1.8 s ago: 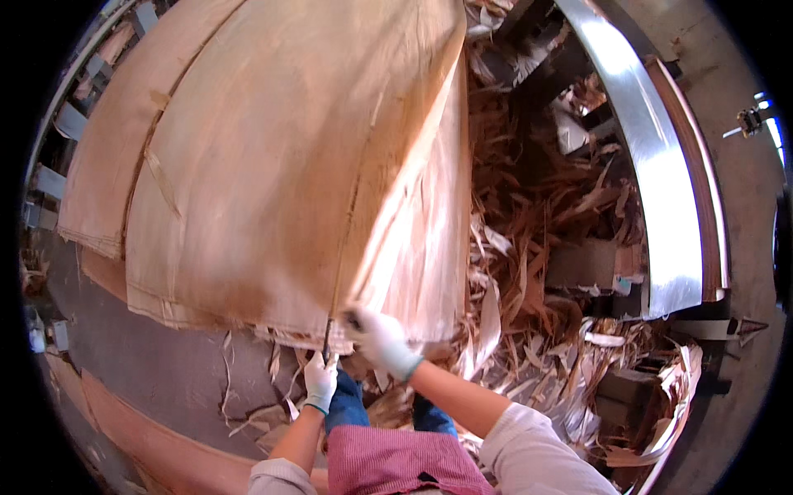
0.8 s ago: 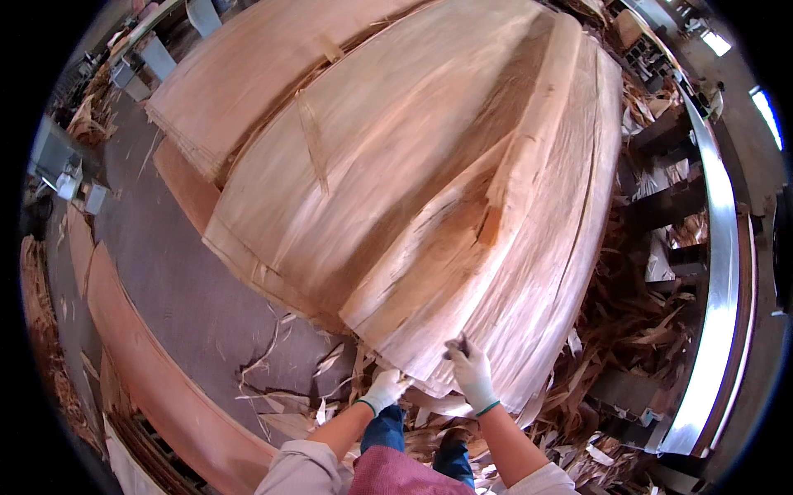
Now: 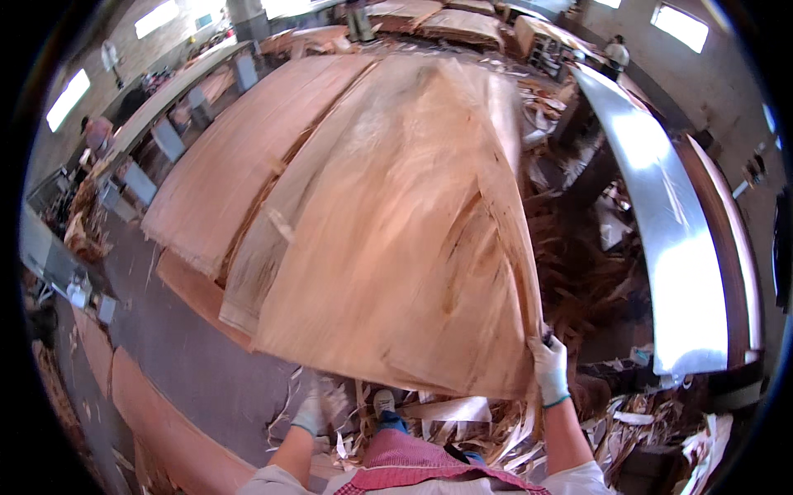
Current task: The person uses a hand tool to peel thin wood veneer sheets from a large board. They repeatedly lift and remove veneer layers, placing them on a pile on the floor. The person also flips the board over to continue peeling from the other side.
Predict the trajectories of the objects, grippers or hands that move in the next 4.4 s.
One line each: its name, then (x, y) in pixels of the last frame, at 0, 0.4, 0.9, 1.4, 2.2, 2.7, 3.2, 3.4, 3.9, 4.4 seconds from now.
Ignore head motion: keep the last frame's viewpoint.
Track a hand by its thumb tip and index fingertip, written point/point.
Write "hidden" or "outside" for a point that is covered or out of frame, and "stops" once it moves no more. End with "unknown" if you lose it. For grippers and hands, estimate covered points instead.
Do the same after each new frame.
large veneer sheet with a hole: (403, 235) (576, 312) (662, 287) (690, 268) (697, 291) (701, 280) stops
long bamboo stick: hidden (644, 468) (714, 408) hidden hidden hidden hidden hidden (703, 378) (714, 366)
small black knife: (546, 335) (664, 403) (728, 351) (739, 333) (726, 332) (717, 340) (714, 342) (708, 367) (711, 371) (714, 376)
left hand: (329, 390)/(342, 383) (339, 423)/(361, 400) (528, 352)/(528, 353) (637, 325)/(636, 322) (659, 357)/(656, 357) (648, 361)/(644, 361) (645, 356)/(640, 356) (659, 361)/(656, 359) (675, 355)/(673, 345) unknown
right hand: (531, 338)/(529, 337) (653, 404)/(651, 407) (722, 353)/(720, 356) (736, 333)/(736, 337) (724, 334)/(723, 335) (716, 342)/(716, 343) (712, 343)/(712, 345) (708, 367)/(709, 365) (702, 401)/(703, 401) (712, 376)/(713, 377)

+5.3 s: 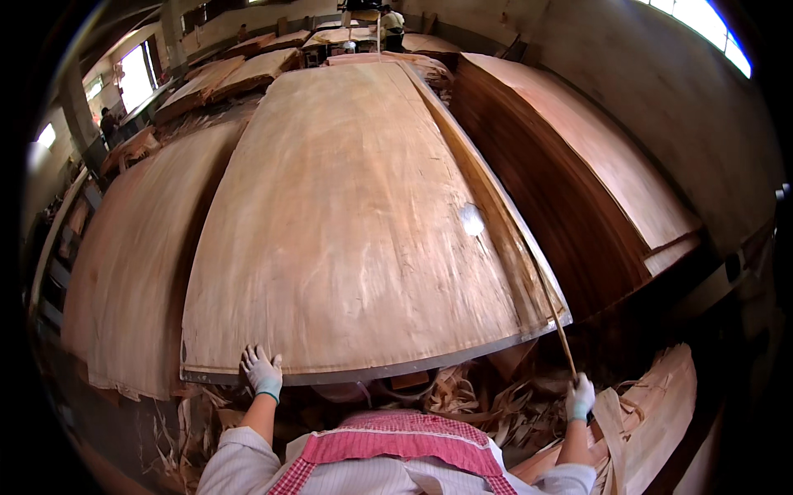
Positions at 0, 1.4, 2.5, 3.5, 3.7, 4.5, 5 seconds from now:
large veneer sheet with a hole: (353, 217) (371, 227) (378, 230) (373, 241) stops
long bamboo stick: (520, 235) (292, 216) (293, 207) (355, 223) stops
small black knife: (576, 381) (483, 343) (475, 345) hidden hidden outside outside
left hand: (279, 358)/(257, 345) (246, 359)/(253, 367) (245, 366)/(246, 367) (318, 337)/(315, 327) (306, 337)/(303, 320) (469, 468)/(474, 460) outside
right hand: (569, 384)/(576, 381) (472, 336)/(469, 341) (466, 341)/(464, 346) (459, 428)/(455, 432) (452, 454)/(448, 460) outside outside

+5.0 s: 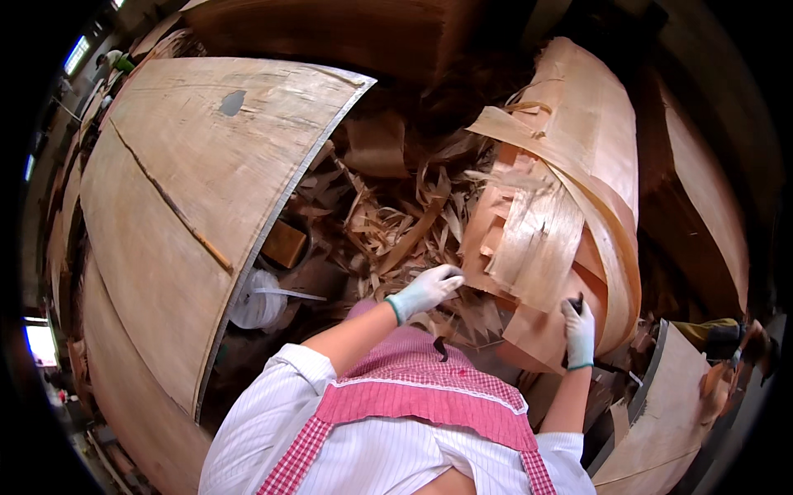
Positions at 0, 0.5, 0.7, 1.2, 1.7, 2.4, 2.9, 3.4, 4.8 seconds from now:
small black knife: (577, 304) (496, 117) (443, 117) (404, 136) (421, 131) (487, 304) (519, 329) (544, 348) (250, 366)
small veneer piece: (375, 146) (375, 146) (375, 146) (373, 132) (396, 92) (440, 223) (345, 337) (263, 433) (135, 365)
left hand: (458, 278)/(457, 277) (310, 125)/(307, 118) (313, 96)/(307, 86) (313, 99)/(301, 93) (313, 106)/(310, 92) (394, 177)/(409, 174) (368, 372)/(367, 365) (200, 427)/(202, 425) (62, 340)/(61, 335)
right hand: (573, 296)/(574, 300) (486, 118)/(487, 118) (433, 118)/(440, 120) (396, 138)/(407, 135) (411, 131)/(413, 128) (477, 300)/(484, 282) (398, 377)/(381, 359) (541, 352)/(548, 345) (234, 335)/(240, 345)

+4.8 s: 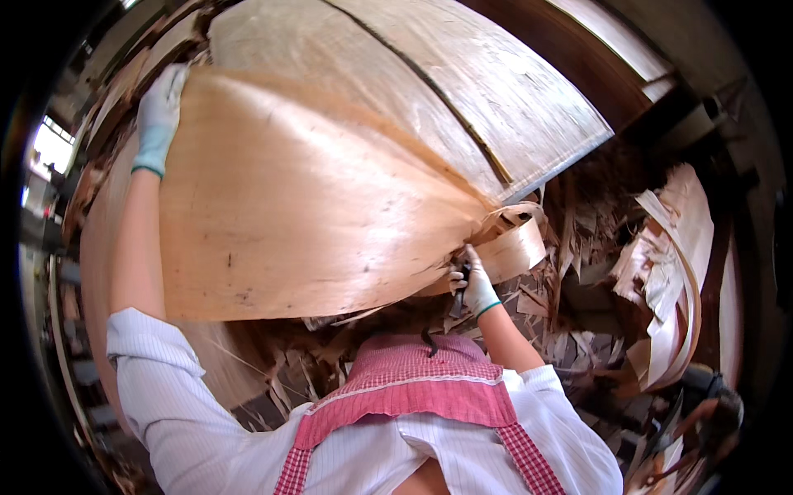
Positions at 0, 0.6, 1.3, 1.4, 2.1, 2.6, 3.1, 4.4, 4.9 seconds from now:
small black knife: (461, 285) (437, 284) (445, 285) (446, 284) (455, 275) (463, 267) (368, 220) (410, 179) (411, 181)
small veneer piece: (310, 198) (318, 201) (319, 231) (316, 236) (316, 226) (213, 137) (287, 148) (331, 208) (332, 209)
left hand: (182, 73)/(182, 70) (453, 217)/(442, 196) (410, 251)/(418, 234) (403, 259)/(411, 240) (373, 253)/(388, 229) (204, 28)/(221, 21) outside (287, 259)/(284, 261) (289, 259)/(282, 260)
right hand: (469, 245)/(460, 258) (447, 255)/(447, 260) (468, 253)/(462, 256) (457, 257)/(450, 256) (513, 338)/(509, 353) (454, 277)/(454, 264) (342, 206)/(340, 205) (400, 188)/(408, 187) (402, 192)/(410, 189)

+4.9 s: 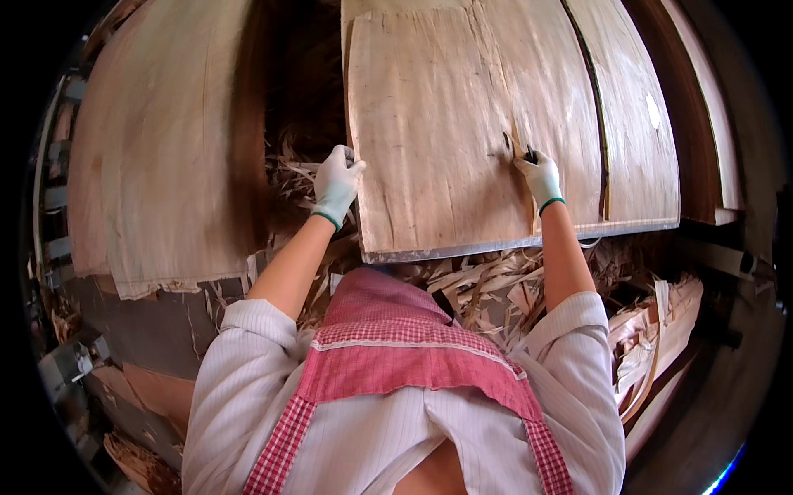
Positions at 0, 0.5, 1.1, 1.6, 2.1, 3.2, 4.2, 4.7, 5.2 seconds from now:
small black knife: (530, 156) (494, 190) (436, 244) (400, 122) (361, 186) (454, 327) (674, 166) (452, 401) (512, 373)
small veneer piece: (434, 130) (452, 124) (452, 124) (452, 124) (452, 124) (452, 124) (482, 17) (493, 322) (514, 320)
left hand: (363, 163)/(352, 160) (369, 155)/(368, 130) (394, 143)/(398, 123) (401, 82)/(419, 70) (408, 89)/(419, 73) (385, 108)/(411, 67) (394, 143)/(395, 135) (411, 125)/(417, 109) (530, 277)/(534, 269)
right hand: (517, 160)/(524, 162) (603, 282)/(608, 275) (433, 257)/(433, 252) (392, 134)/(403, 141) (348, 199)/(356, 206) (455, 321)/(464, 324) (632, 154)/(640, 138) (445, 397)/(447, 399) (509, 369)/(508, 369)

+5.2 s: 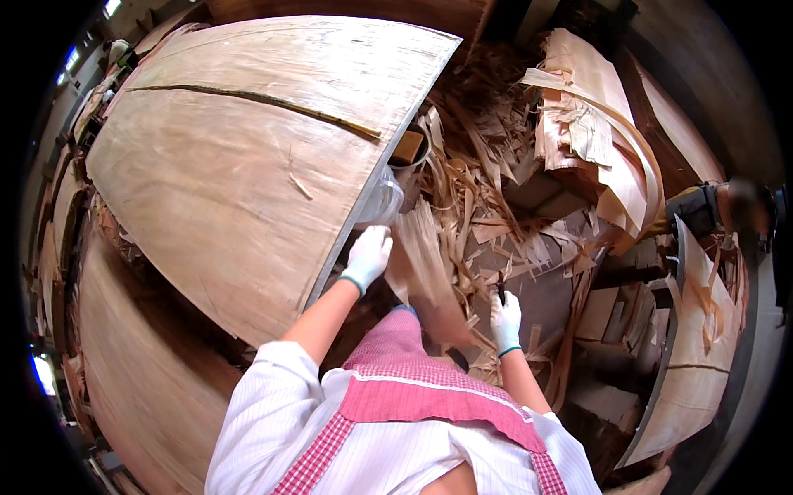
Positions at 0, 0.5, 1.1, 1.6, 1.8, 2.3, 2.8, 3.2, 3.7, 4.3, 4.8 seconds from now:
small black knife: (501, 292) (476, 210) (460, 106) (470, 124) (456, 125) (430, 128) (402, 156) (368, 195) (293, 236) (261, 241) (237, 255)
strip of white tape: hidden hidden (398, 158) (409, 143) (453, 134) (419, 184) (379, 247) (360, 207) (282, 262) (236, 264) (210, 282)
left hand: (387, 240)/(385, 232) (416, 203)/(415, 204) (431, 152)/(428, 149) (448, 124)/(445, 124) (419, 149)/(421, 151) (407, 164)/(412, 170) (373, 289)/(375, 295) (349, 213)/(335, 218) (270, 268)/(267, 272) (202, 285)/(199, 291) (208, 313)/(196, 315)
right hand: (492, 294)/(495, 294) (471, 210)/(468, 206) (453, 114)/(447, 116) (456, 121)/(455, 127) (483, 112)/(484, 116) (419, 130)/(419, 134) (414, 179)/(406, 176) (370, 203)/(364, 205) (289, 248)/(298, 247) (241, 256)/(248, 255) (220, 275)/(228, 274)

